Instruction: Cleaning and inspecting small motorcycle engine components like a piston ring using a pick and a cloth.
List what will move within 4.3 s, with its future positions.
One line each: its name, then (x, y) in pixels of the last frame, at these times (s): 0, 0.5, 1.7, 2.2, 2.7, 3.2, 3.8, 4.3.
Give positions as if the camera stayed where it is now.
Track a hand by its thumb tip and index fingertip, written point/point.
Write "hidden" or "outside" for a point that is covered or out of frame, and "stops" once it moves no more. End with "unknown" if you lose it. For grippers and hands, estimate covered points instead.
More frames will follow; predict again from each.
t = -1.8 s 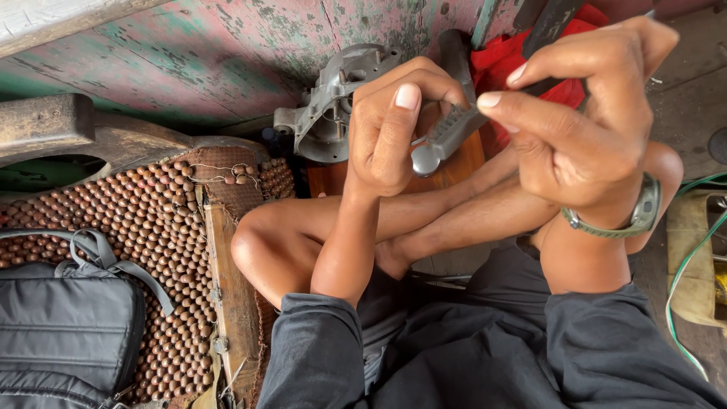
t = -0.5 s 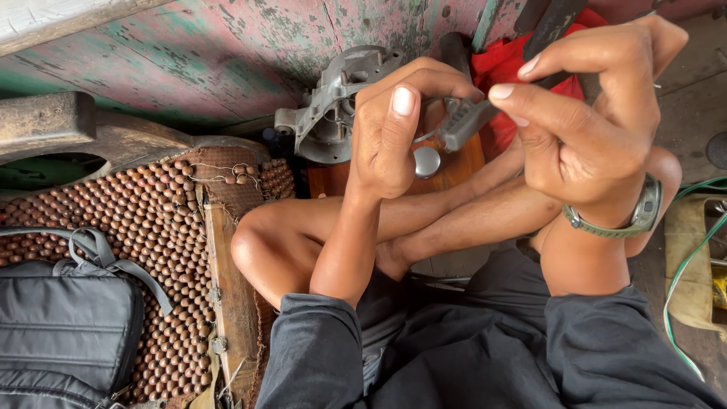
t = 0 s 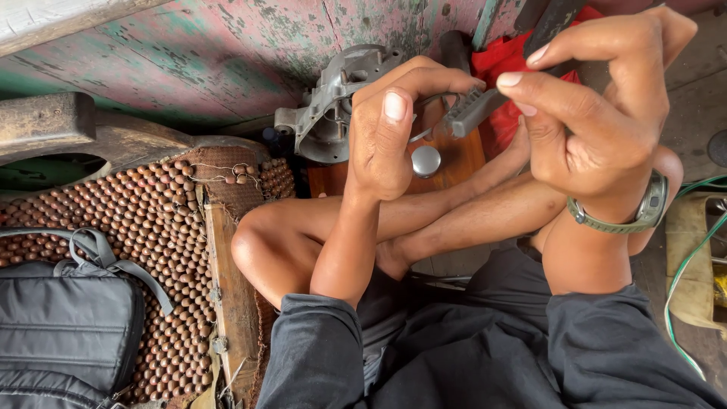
dark grey toothbrush: (493, 99) (483, 113) (485, 110) (493, 94) (483, 106) (493, 96) stops
metal piston ring: (434, 117) (439, 117) (427, 117) (430, 112) (435, 110) (438, 111) (441, 104) (448, 108)
left hand: (398, 96)/(476, 93) (411, 94)/(478, 85) (395, 101)/(464, 69) (420, 117)/(464, 72) (429, 118)/(466, 72) (437, 120)/(466, 72) (434, 111)/(466, 63) (432, 110)/(475, 98)
right hand: (510, 86)/(498, 85) (502, 105)/(486, 96) (502, 95)/(490, 92) (511, 81)/(502, 80) (498, 92)/(491, 90) (505, 81)/(499, 83) (512, 80)/(500, 76) (511, 89)/(497, 76)

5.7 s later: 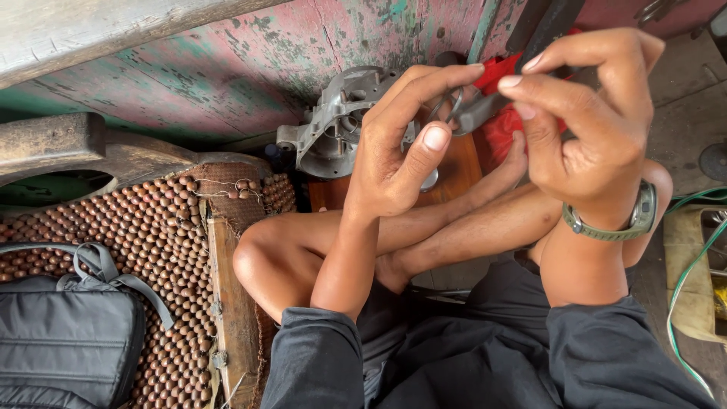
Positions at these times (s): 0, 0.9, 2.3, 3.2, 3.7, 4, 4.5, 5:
dark grey toothbrush: (493, 105) (500, 100) (501, 104) (511, 92) (503, 104) (502, 105) (502, 108) (506, 95)
metal piston ring: (448, 109) (452, 111) (455, 115) (462, 116) (459, 115) (459, 115) stops
left hand: (447, 130)/(474, 77) (445, 131)/(474, 83) (458, 144)/(481, 80) (466, 152)/(482, 82) (465, 153)/(477, 78) (465, 151)/(477, 80) (470, 155)/(481, 81) (471, 152)/(481, 81)
right hand: (511, 90)/(502, 86) (514, 87)/(507, 84) (519, 92)/(514, 86) (527, 81)/(523, 74) (518, 93)/(515, 88) (517, 93)/(513, 88) (518, 96)/(515, 91) (518, 88)/(517, 78)

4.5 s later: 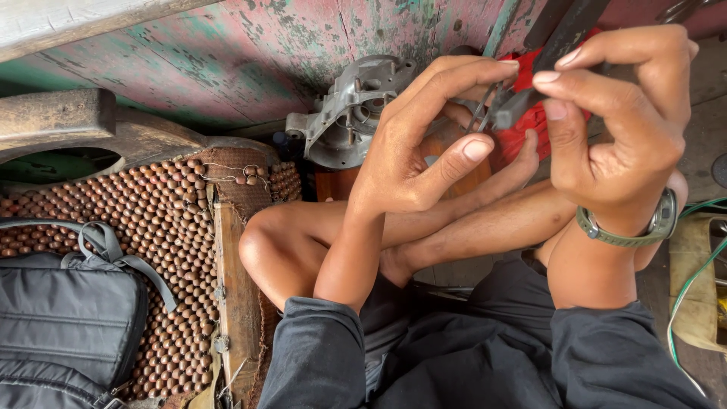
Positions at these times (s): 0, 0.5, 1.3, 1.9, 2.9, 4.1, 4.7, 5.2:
dark grey toothbrush: (525, 101) (530, 87) (530, 91) (526, 94) (518, 96) (520, 78) (504, 102) (506, 106)
metal piston ring: (486, 108) (488, 106) (491, 108) (495, 111) (502, 117) (465, 64) (507, 87) (507, 90)
left hand: (491, 147)/(508, 71) (493, 145)/(508, 70) (495, 153)/(507, 63) (499, 157)/(509, 64) (499, 161)/(501, 66) (473, 121)/(419, 40) (513, 152)/(467, 58) (514, 156)/(466, 58)
right hand: (543, 89)/(540, 83) (542, 81)/(544, 70) (539, 91)/(543, 78) (537, 94)/(540, 79) (534, 95)/(536, 82) (534, 83)/(534, 64) (510, 106)/(513, 89) (512, 112)/(515, 96)

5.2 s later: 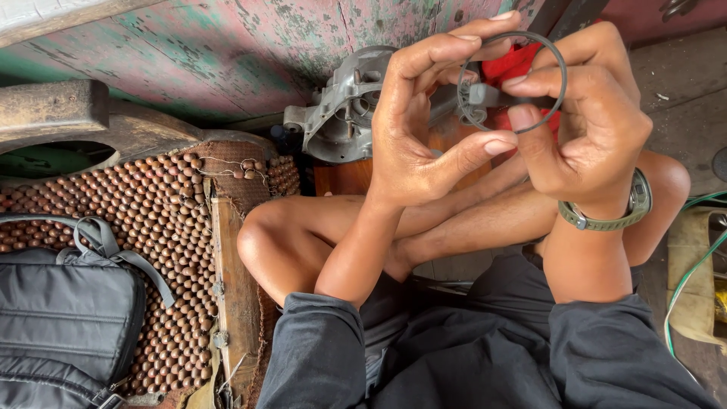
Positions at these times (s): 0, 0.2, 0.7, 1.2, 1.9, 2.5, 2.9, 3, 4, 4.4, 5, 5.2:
dark grey toothbrush: (509, 100) (515, 95) (519, 89) (516, 96) (517, 90) (517, 87) (505, 92) (505, 90) (509, 65) (533, 56) (518, 68) (510, 71)
metal piston ring: (511, 83) (514, 85) (514, 86) (516, 86) (518, 85) (514, 84) (506, 80) (506, 80) (496, 64) (514, 57) (507, 68) (505, 66)
left hand: (517, 151)/(470, 50) (523, 152)/(471, 45) (524, 155)/(469, 44) (522, 153)/(471, 55) (529, 154)/(475, 56) (528, 150)/(463, 48) (529, 144)/(458, 50) (529, 141)/(457, 50) (521, 122)/(452, 53) (527, 132)/(474, 38) (510, 130)/(442, 26) (512, 128)/(434, 18)
right hand: (515, 106)/(518, 90) (514, 103)/(520, 84) (512, 95)/(526, 76) (508, 105)/(523, 85) (508, 100)/(533, 76) (506, 101)/(532, 73) (496, 105)/(522, 78) (495, 101)/(523, 77) (506, 81)/(549, 24) (528, 72)/(574, 17) (516, 83)/(559, 21) (506, 88)/(553, 16)

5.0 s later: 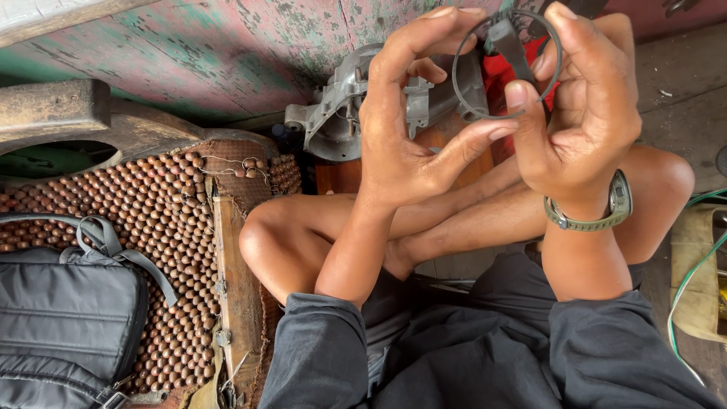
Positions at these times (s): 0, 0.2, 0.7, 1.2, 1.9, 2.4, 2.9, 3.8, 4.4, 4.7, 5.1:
dark grey toothbrush: (518, 64) (510, 68) (514, 63) (510, 65) (508, 67) (526, 71) (510, 74) (471, 120) (466, 124) stops
metal piston ring: (507, 64) (504, 62) (499, 62) (506, 62) (496, 59) (489, 66) (479, 70) (450, 119) (451, 123) stops
left hand: (510, 128)/(440, 21) (512, 126)/(431, 14) (506, 123)/(434, 15) (517, 120)/(454, 63) (506, 121)/(472, 104) (503, 126)/(471, 116) (500, 124)/(464, 125) (474, 152)/(437, 92) (474, 152)/(440, 94) (479, 157)/(444, 94) (480, 156)/(446, 94)
right hand: (515, 79)/(560, 16) (506, 85)/(553, 11) (509, 80)/(546, 12) (503, 83)/(556, 2) (500, 83)/(526, 50) (505, 73)/(519, 56) (503, 74)/(499, 56) (473, 123)/(466, 118) stops

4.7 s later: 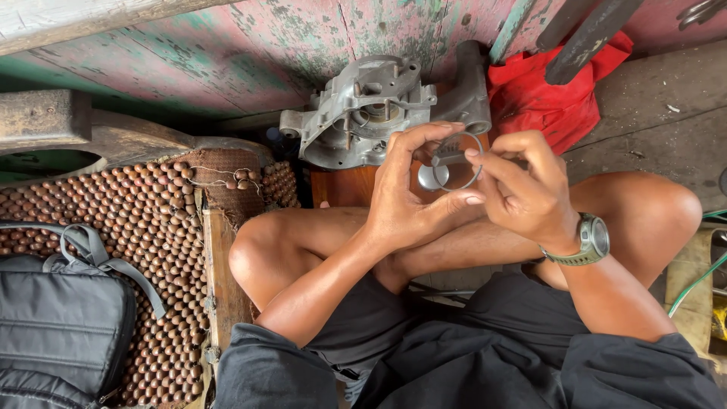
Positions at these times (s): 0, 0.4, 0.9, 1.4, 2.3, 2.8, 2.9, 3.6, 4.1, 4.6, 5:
left hand: (487, 198)/(452, 128) (487, 197)/(453, 128) (488, 193)/(455, 128) (484, 193)/(448, 127) (487, 191)/(452, 124) (486, 192)/(452, 120) (490, 197)/(458, 122) (492, 199)/(463, 126) (491, 201)/(464, 125) (490, 201)/(465, 124) (501, 208)/(474, 126)
right hand: (483, 154)/(468, 153) (487, 154)/(472, 152) (495, 149)/(481, 144) (485, 155)/(469, 155) (490, 152)/(477, 150) (481, 156)/(472, 151) (492, 150)/(478, 148) (489, 153)/(475, 152) (496, 151)/(480, 148) (486, 158)/(476, 153) (498, 158)/(485, 153)

